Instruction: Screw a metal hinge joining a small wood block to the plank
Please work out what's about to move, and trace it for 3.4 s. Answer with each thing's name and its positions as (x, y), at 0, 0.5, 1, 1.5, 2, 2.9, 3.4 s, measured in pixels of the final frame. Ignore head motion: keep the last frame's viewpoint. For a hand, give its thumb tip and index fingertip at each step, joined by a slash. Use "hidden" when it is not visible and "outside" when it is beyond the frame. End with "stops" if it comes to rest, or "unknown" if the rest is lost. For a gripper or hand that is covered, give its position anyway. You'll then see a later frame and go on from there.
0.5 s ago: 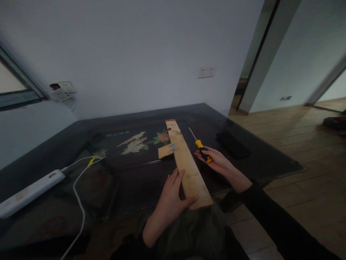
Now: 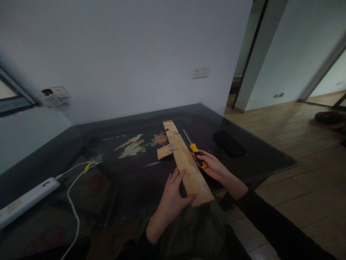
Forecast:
wooden plank with hinged small block: (183, 156) (190, 151) (193, 149) stops
yellow and black screwdriver: (194, 147) (201, 143) (203, 140) (201, 139) stops
left hand: (193, 195)/(185, 170) (202, 187)/(195, 164) (206, 181)/(199, 161) (205, 180)/(199, 161) (205, 179)/(200, 163) (205, 178)/(199, 161) (202, 176)/(199, 161)
right hand: (196, 156)/(196, 151) (202, 151)/(203, 146) (204, 148)/(204, 143) unknown

